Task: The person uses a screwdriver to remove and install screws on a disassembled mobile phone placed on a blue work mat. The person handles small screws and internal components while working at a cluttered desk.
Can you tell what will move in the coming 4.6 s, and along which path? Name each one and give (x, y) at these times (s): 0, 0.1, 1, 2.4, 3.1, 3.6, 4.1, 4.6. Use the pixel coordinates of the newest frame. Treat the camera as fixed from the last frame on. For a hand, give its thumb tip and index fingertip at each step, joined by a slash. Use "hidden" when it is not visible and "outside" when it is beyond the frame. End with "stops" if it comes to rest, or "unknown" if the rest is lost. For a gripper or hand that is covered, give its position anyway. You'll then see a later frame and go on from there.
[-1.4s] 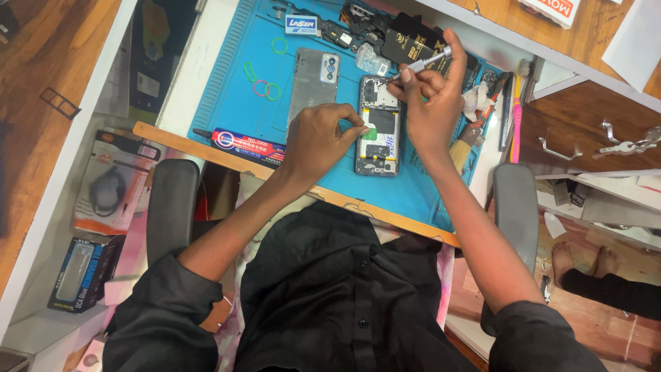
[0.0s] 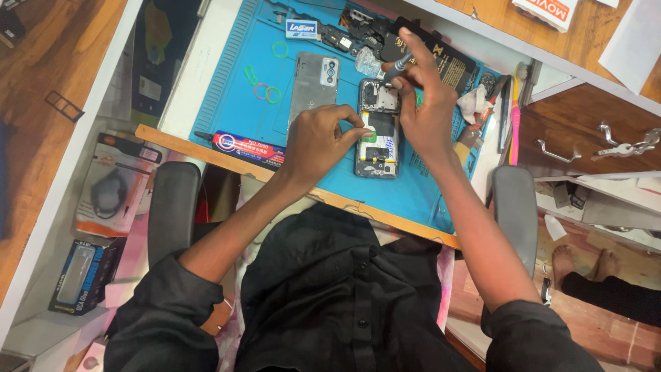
silver precision screwdriver: (398, 67) (407, 64) (393, 94) (442, 71) (443, 75) stops
right hand: (399, 76)/(409, 35) (397, 76)/(423, 32) (383, 105)/(419, 55) (428, 76)/(481, 45) (427, 80)/(477, 54) (425, 83)/(478, 54) stops

